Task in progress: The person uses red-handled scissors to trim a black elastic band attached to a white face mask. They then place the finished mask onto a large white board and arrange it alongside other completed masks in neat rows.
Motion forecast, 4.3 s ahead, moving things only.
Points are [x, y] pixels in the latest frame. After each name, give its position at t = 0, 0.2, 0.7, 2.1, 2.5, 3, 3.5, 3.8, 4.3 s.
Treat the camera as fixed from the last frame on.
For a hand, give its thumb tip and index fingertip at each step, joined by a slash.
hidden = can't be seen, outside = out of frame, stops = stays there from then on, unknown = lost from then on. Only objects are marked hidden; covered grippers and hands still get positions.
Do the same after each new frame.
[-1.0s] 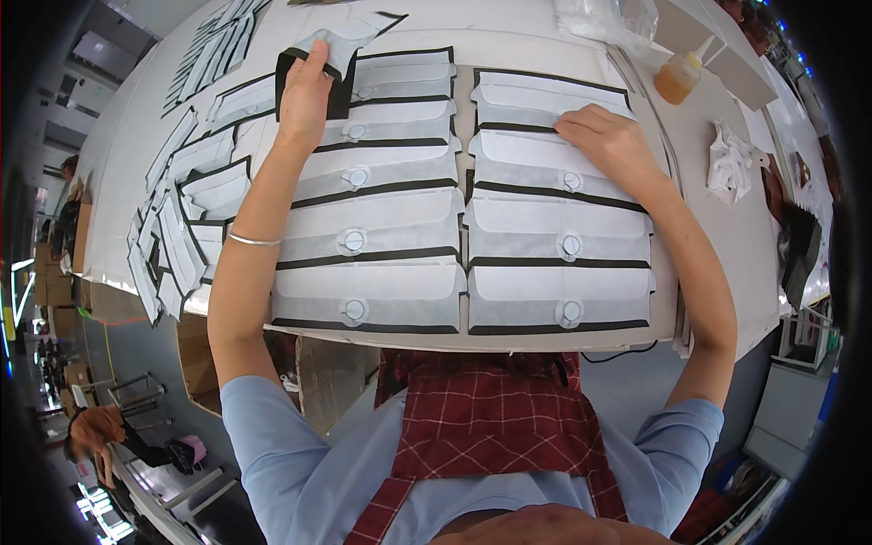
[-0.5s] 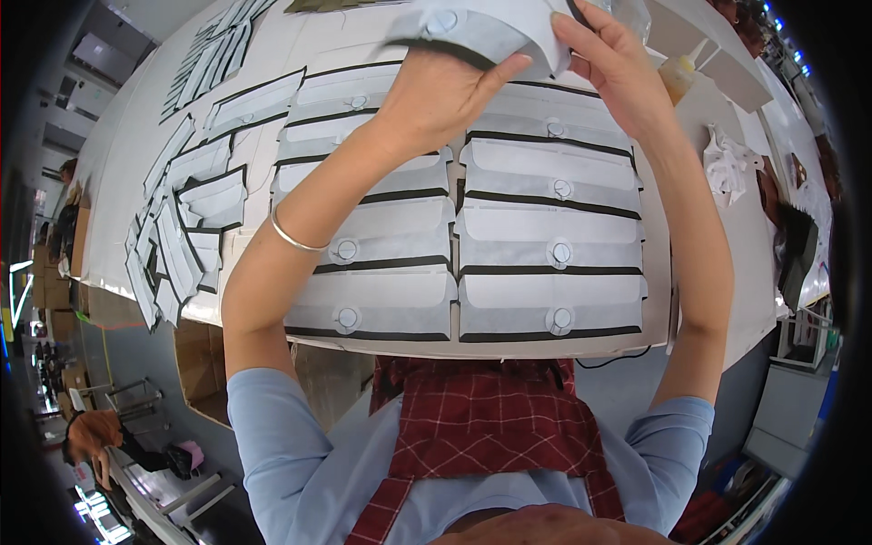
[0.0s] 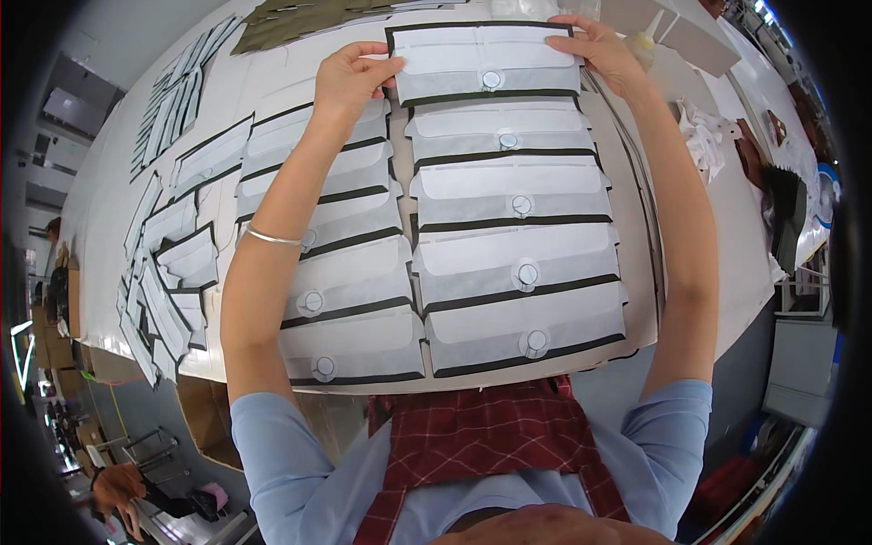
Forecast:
left hand: [401, 62]/[385, 52] [413, 69]/[393, 51] [364, 90]/[351, 66] [333, 137]/[319, 101] [282, 205]/[268, 158] [296, 240]/[277, 196] [264, 230]/[258, 198] [304, 206]/[292, 177] [357, 179]/[341, 159]
right hand: [548, 43]/[547, 25] [546, 59]/[543, 41] [565, 59]/[570, 41] [600, 96]/[586, 83] [658, 181]/[638, 151] [658, 253]/[640, 212] [650, 93]/[618, 61] [628, 72]/[612, 55] [637, 59]/[618, 39]

